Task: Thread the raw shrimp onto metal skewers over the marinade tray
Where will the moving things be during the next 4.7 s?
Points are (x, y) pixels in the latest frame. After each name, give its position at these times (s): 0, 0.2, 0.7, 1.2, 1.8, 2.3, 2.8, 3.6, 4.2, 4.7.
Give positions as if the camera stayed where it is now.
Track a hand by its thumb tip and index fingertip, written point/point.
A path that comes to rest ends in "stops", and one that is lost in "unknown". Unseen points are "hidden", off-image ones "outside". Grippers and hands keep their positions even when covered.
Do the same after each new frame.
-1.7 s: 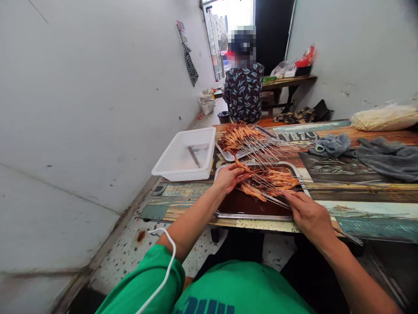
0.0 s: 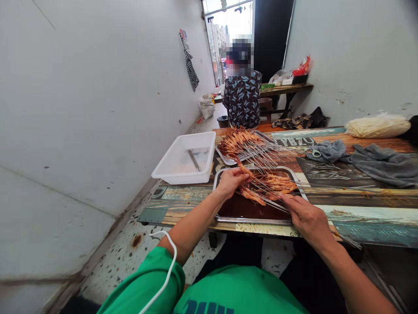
raw marinated shrimp: (245, 170) (245, 170) (249, 174) (250, 175) (252, 176) (252, 174) (253, 177) (254, 179) (255, 178) (258, 180)

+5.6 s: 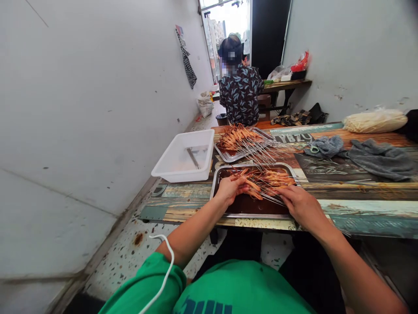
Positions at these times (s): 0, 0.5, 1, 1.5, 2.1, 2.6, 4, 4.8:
raw marinated shrimp: hidden hidden hidden (239, 175) (247, 175) (247, 170) stops
left hand: (247, 178)/(246, 179) (237, 177)/(236, 171) (232, 173)/(234, 173) (231, 177)/(233, 176) (247, 169)/(247, 169) (249, 169)/(248, 167) (246, 170)/(246, 165) (244, 169)/(246, 165)
right hand: (282, 195)/(275, 192) (283, 191)/(283, 194) (282, 195)/(280, 192) (283, 196)/(280, 194) (284, 196)/(278, 189) stops

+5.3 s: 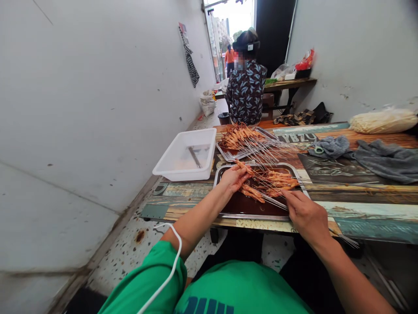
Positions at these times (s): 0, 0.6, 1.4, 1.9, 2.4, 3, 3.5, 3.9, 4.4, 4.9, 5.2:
raw marinated shrimp: (245, 167) (246, 166) (246, 165) (248, 165) (251, 169) (255, 170) (256, 171) stops
left hand: (246, 169)/(246, 164) (248, 168)/(248, 162) (250, 166)/(248, 162) (251, 168)/(249, 164) (256, 170)/(253, 167) (257, 171)/(256, 169) (257, 171)/(257, 170) (257, 170)/(256, 169) (260, 171)/(259, 170) (252, 166)/(251, 165) (251, 168)/(252, 167)

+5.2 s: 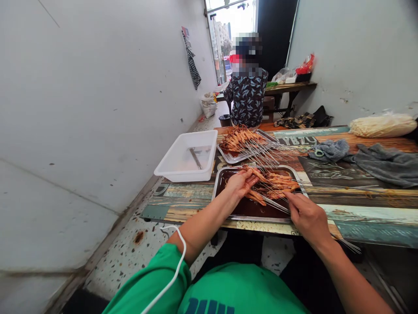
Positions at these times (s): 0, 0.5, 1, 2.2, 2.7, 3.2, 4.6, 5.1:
raw marinated shrimp: (258, 174) (262, 178) (259, 178) (258, 189) (257, 196) hidden (254, 195) (254, 195)
metal skewer: (283, 194) (285, 194) (283, 194) (280, 202) (277, 206) (277, 205) hidden hidden
left hand: (252, 170)/(253, 170) (257, 174)/(258, 173) (253, 172)/(255, 172) (254, 184)/(254, 189) (253, 197)/(255, 194) unknown
right hand: (290, 201)/(282, 192) (289, 201)/(280, 192) (290, 202)/(280, 193) (283, 204)/(275, 197) (281, 206)/(276, 204) (282, 203)/(282, 208) (282, 203)/(276, 197) (282, 202)/(276, 197)

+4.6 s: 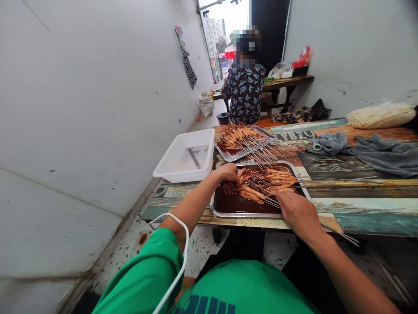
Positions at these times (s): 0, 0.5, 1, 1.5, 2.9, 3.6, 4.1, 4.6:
left hand: (240, 183)/(235, 181) (240, 173)/(242, 173) (242, 173)/(245, 173) (241, 174)/(245, 172) (243, 167)/(246, 168) stops

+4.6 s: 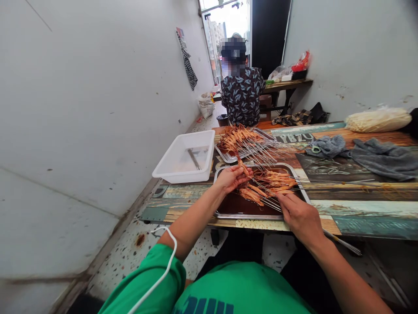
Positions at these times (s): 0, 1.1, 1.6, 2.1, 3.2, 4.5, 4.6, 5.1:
raw marinated shrimp: (244, 168) (243, 168) (246, 171) (249, 173) stops
left hand: (244, 169)/(248, 168) (246, 170)/(248, 170) (248, 171)/(250, 172) (249, 173)/(251, 172) (253, 173)/(254, 173) (246, 169)/(248, 170) stops

